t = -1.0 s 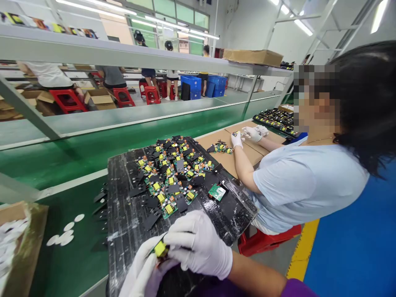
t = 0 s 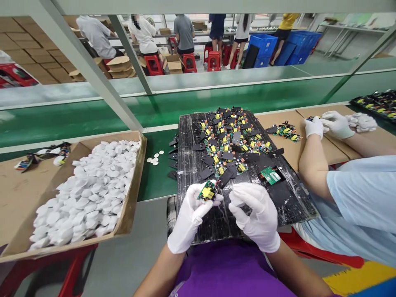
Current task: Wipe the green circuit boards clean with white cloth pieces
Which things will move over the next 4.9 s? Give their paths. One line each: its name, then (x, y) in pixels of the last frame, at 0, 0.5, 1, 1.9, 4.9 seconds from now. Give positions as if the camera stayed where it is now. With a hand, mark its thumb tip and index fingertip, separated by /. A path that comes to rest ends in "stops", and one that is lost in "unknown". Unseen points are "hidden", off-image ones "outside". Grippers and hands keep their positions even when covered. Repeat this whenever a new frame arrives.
green circuit board with yellow transformer and black flap: (209, 191) (214, 200) (210, 198) (223, 193) (217, 198)
small round white cloth piece: hidden hidden hidden (208, 200) (213, 207)
left hand: (215, 200)/(210, 189) (202, 194)/(220, 198) (214, 199)/(217, 186) (220, 202)/(212, 181) (210, 198)/(218, 212)
right hand: (230, 204)/(232, 191) (224, 205)/(223, 194) (220, 211)/(217, 196) (218, 199)/(222, 199) (212, 211)/(209, 192)

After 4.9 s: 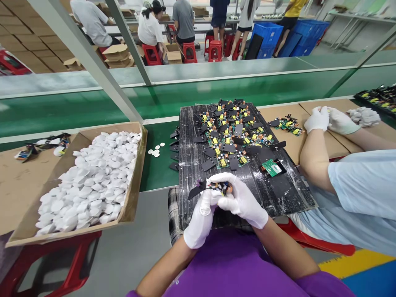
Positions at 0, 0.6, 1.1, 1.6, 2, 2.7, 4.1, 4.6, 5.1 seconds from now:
green circuit board with yellow transformer and black flap: (218, 188) (219, 193) (223, 193) (226, 191) (226, 193) (223, 193) (224, 196) (217, 99) (197, 104)
left hand: (211, 188)/(220, 202) (212, 183)/(211, 194) (217, 186)/(218, 196) (209, 181)/(218, 196) (215, 182)/(211, 199) (213, 187)/(211, 207) (216, 184)/(215, 199) (167, 150)/(170, 147) (166, 153)/(168, 149)
right hand: (214, 199)/(211, 182) (210, 201)/(212, 179) (212, 198)/(212, 178) (212, 198)/(214, 175) (211, 203)/(211, 177) (213, 203)/(205, 183) (209, 201)/(208, 177) (211, 97)/(213, 98) (192, 95)/(195, 92)

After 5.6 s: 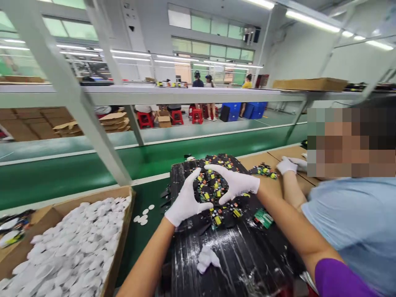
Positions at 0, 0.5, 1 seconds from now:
left hand: (210, 206)/(197, 172) (256, 200)/(250, 168) (241, 205)/(236, 175)
right hand: (222, 209)/(206, 167) (258, 211)/(260, 164) (256, 206)/(257, 176)

